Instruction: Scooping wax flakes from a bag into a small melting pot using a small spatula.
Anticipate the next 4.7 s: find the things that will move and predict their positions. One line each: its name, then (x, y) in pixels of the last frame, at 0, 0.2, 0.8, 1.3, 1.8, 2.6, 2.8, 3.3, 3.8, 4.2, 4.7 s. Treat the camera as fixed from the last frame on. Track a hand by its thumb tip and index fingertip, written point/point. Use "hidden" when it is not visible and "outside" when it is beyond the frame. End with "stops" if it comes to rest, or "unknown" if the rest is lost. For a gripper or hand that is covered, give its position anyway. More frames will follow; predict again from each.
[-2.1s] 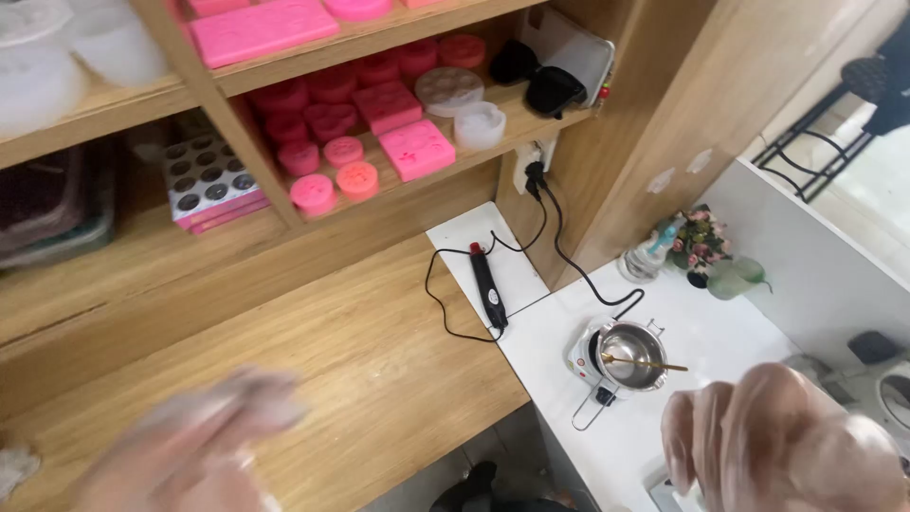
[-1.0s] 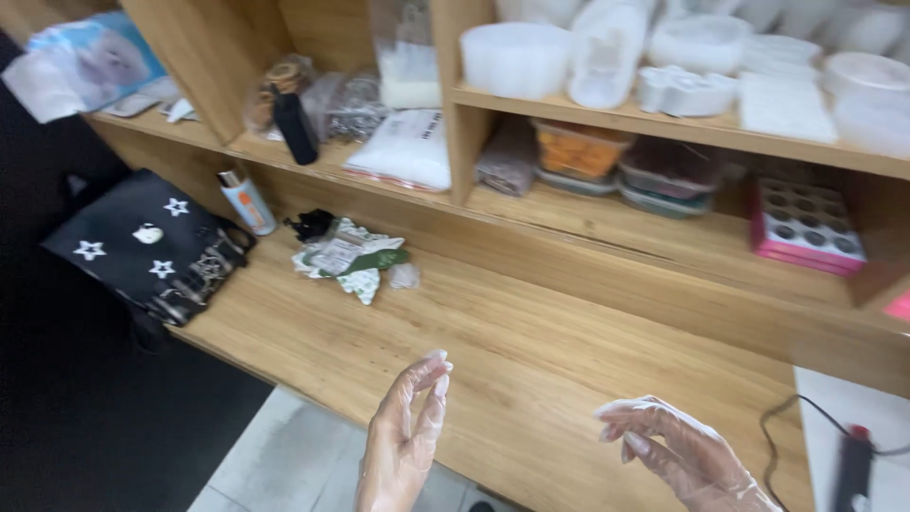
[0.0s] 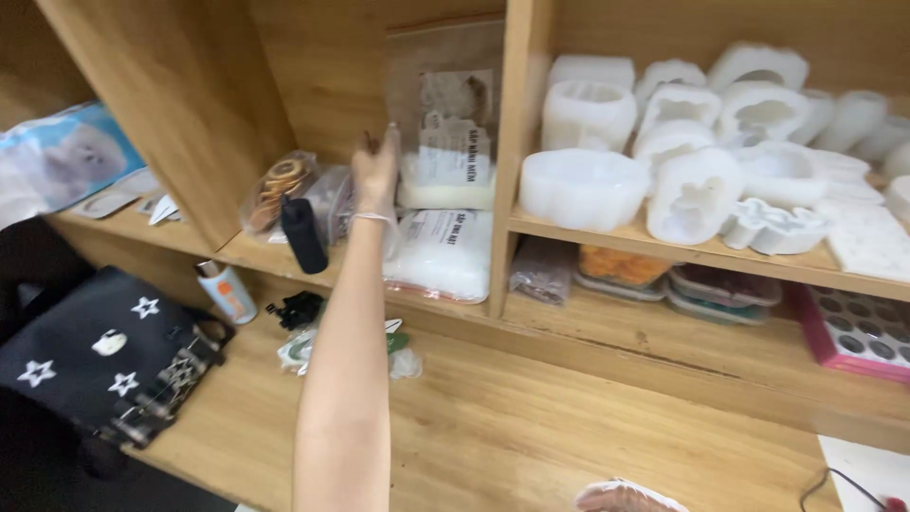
clear zip bag of wax flakes: (446, 121) (444, 119) (402, 175) (624, 449) outside hidden outside outside outside outside outside
left hand: (396, 127)/(368, 133) (412, 149)/(411, 149) (360, 248)/(376, 256) (530, 469)/(537, 463) outside outside outside outside outside outside outside
right hand: outside/(577, 492) (599, 511)/(584, 485) (528, 301)/(546, 237) (663, 448)/(631, 427) outside unknown

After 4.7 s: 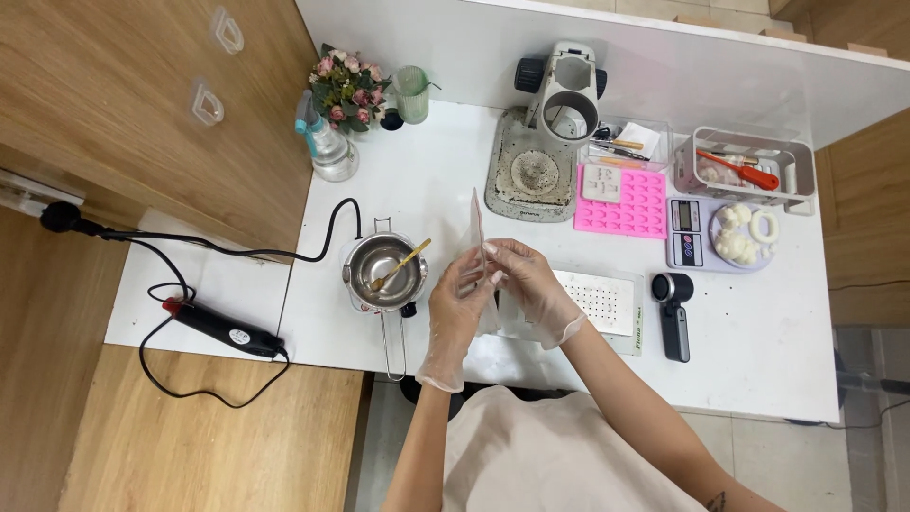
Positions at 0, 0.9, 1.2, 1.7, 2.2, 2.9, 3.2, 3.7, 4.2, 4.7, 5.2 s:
clear zip bag of wax flakes: (481, 263) (480, 268) (488, 278) (482, 258) (486, 266) (315, 438) (224, 419) (281, 336) (279, 335) (276, 344) (247, 349)
black heat gun with red tip: (225, 329) (225, 329) (225, 329) (225, 329) (225, 329) (225, 329) (225, 329) (214, 327) (216, 291) (185, 302) (185, 302)
left hand: (502, 275)/(475, 248) (494, 270)/(474, 250) (487, 268)/(477, 252) (490, 277)/(489, 283) (510, 256)/(516, 253) outside (167, 480)/(157, 490) (186, 361)/(248, 357) (250, 329)/(194, 330) (307, 384)/(268, 397) (219, 394)/(208, 387)
right hand: (485, 247)/(485, 247) (486, 249)/(487, 246) (483, 250)/(487, 242) (489, 258)/(489, 260) (512, 249)/(510, 247) (389, 362)/(406, 381) (294, 369)/(296, 390) (317, 311)/(330, 337) (308, 313)/(325, 333) (268, 307)/(232, 269) (269, 292)/(272, 292)

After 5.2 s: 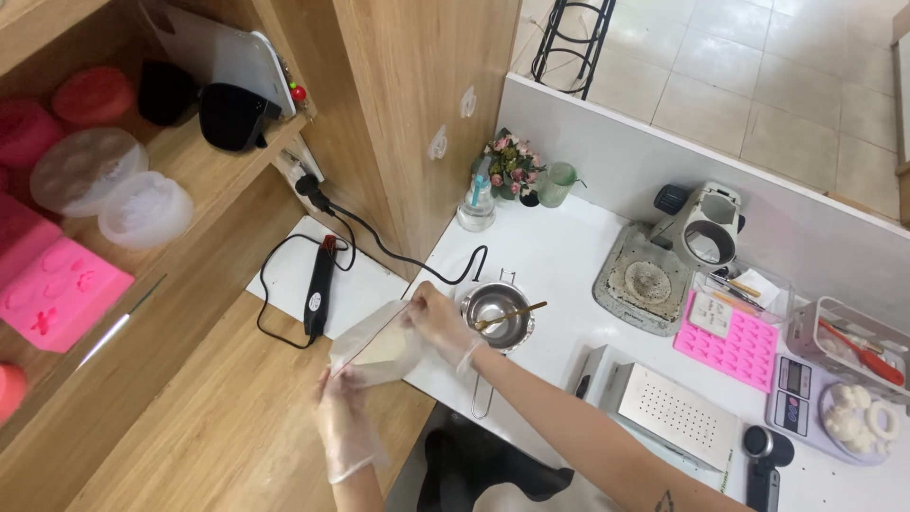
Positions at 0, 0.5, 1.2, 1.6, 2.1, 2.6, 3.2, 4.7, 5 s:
clear zip bag of wax flakes: (375, 346) (389, 344) (419, 396) (658, 486) (751, 509) outside (643, 491) (541, 400) (541, 401)
left hand: (341, 374)/(329, 365) (377, 390)/(388, 383) (422, 447)/(380, 375) (489, 480)/(520, 492) (539, 366)/(458, 348) (532, 351)/(469, 347) (516, 356)/(447, 332) (546, 429)/(520, 385) (535, 430)/(523, 401)
right hand: (412, 305)/(413, 307) (408, 306)/(397, 322) (436, 345)/(421, 343) (740, 445)/(706, 410) (867, 501)/(842, 459) outside (717, 451)/(680, 447) (562, 338)/(549, 330) (520, 307)/(525, 299)

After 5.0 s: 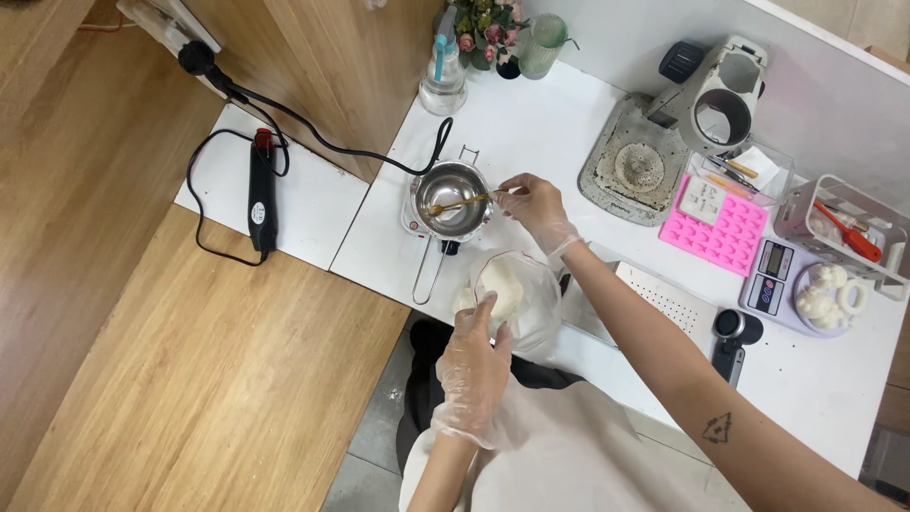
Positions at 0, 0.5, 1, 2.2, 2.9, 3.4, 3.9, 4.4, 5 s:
clear zip bag of wax flakes: (512, 299) (491, 290) (525, 307) (520, 299) stops
small gold spatula spoon: (466, 202) (472, 197) (547, 207) (534, 278) (538, 275) (538, 283) (538, 277) (543, 277) (546, 274)
thick black power cord: (344, 149) (344, 149) (344, 149) (344, 149) (344, 149) (349, 161) (353, 147) (354, 159) (351, 177)
left hand: (504, 327)/(493, 299) (448, 294)/(444, 274) (510, 340)/(516, 309) (462, 266)/(435, 235) (443, 245)/(405, 231) (388, 180)/(384, 161) (436, 166)/(433, 145) (408, 136)/(403, 121) (391, 143)/(393, 143)
right hand: (495, 198)/(501, 189) (501, 193)/(501, 189) (607, 181)/(599, 180) (545, 280)/(543, 276) (547, 278)/(546, 277) (553, 288)/(550, 284) (553, 290)/(549, 273) stops

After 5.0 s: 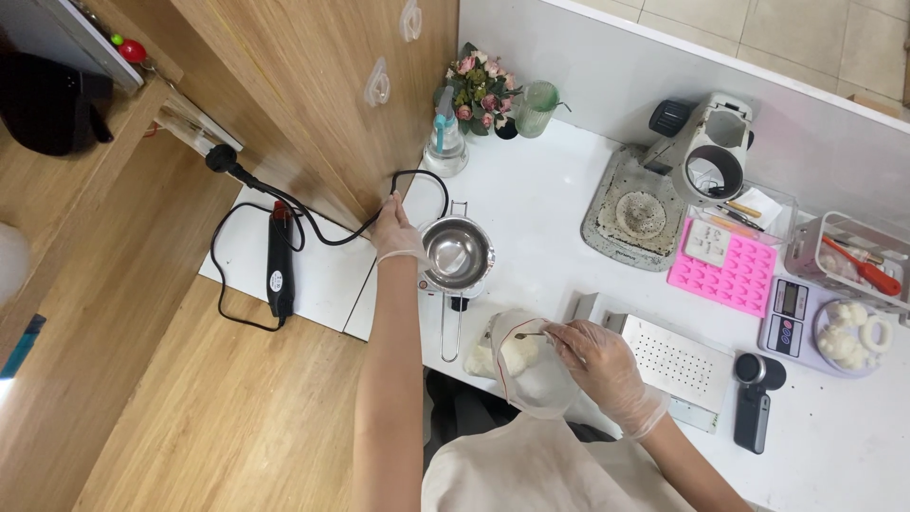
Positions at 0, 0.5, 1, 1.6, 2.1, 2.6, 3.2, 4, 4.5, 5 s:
clear zip bag of wax flakes: (520, 360) (520, 360) (520, 360) (503, 341) (508, 339) (516, 331) (511, 324) (510, 319) (510, 329) (504, 338)
small gold spatula spoon: (537, 334) (534, 332) (530, 334) (511, 318) (519, 317) (527, 315) (532, 301) (466, 252) (529, 318) (528, 315)
left hand: (387, 201)/(388, 201) (400, 207)/(402, 207) (390, 284)/(391, 266) (494, 364)/(498, 333) (496, 357)/(512, 331) (482, 352)/(488, 315) (473, 337)/(479, 296) (479, 336)/(483, 298) (485, 351)/(483, 305) (499, 367)/(503, 326)
right hand: (553, 341)/(548, 325) (551, 335)/(541, 331) (551, 334)/(546, 334) (522, 326)/(525, 331) (523, 316)/(519, 317) (546, 283)/(540, 286) (559, 264)/(552, 269) (487, 245)/(485, 242) (555, 299)/(553, 300) (516, 321)/(511, 320)

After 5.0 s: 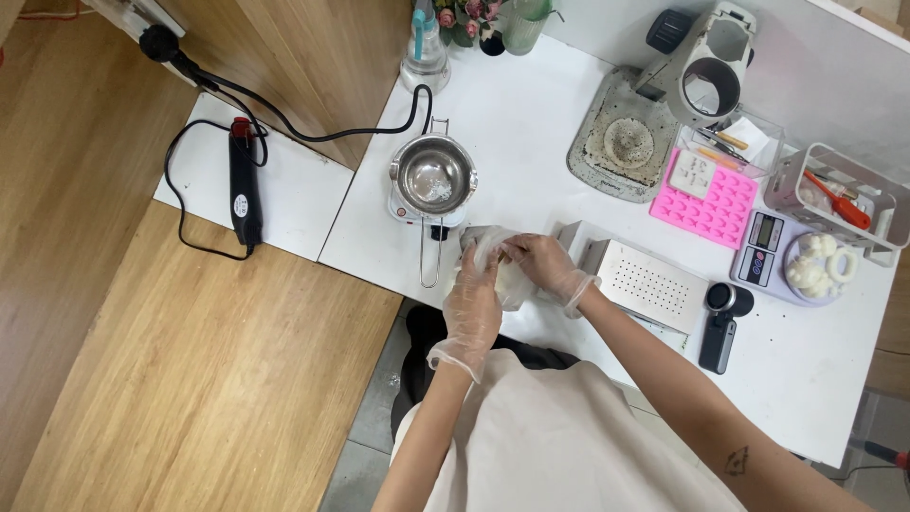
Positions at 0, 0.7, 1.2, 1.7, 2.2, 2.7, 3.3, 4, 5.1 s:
small gold spatula spoon: (521, 240) (519, 240) (522, 200) (457, 178) (531, 226) (502, 254) (522, 242) (473, 161) (501, 257)
left hand: (489, 295)/(494, 255) (478, 285)/(480, 239) (469, 270)/(474, 226) (472, 266)/(477, 224) (467, 270)/(469, 224) (487, 292)/(493, 248) (467, 282)/(470, 228) (460, 260)/(466, 212) (487, 296)/(491, 245)
right hand: (507, 250)/(502, 250) (546, 208)/(538, 213) (561, 160)/(551, 169) (474, 174)/(473, 172) (569, 197)/(561, 206) (509, 251)/(505, 249) (553, 215)/(543, 221) (509, 129)/(499, 133) (509, 249)/(506, 251)

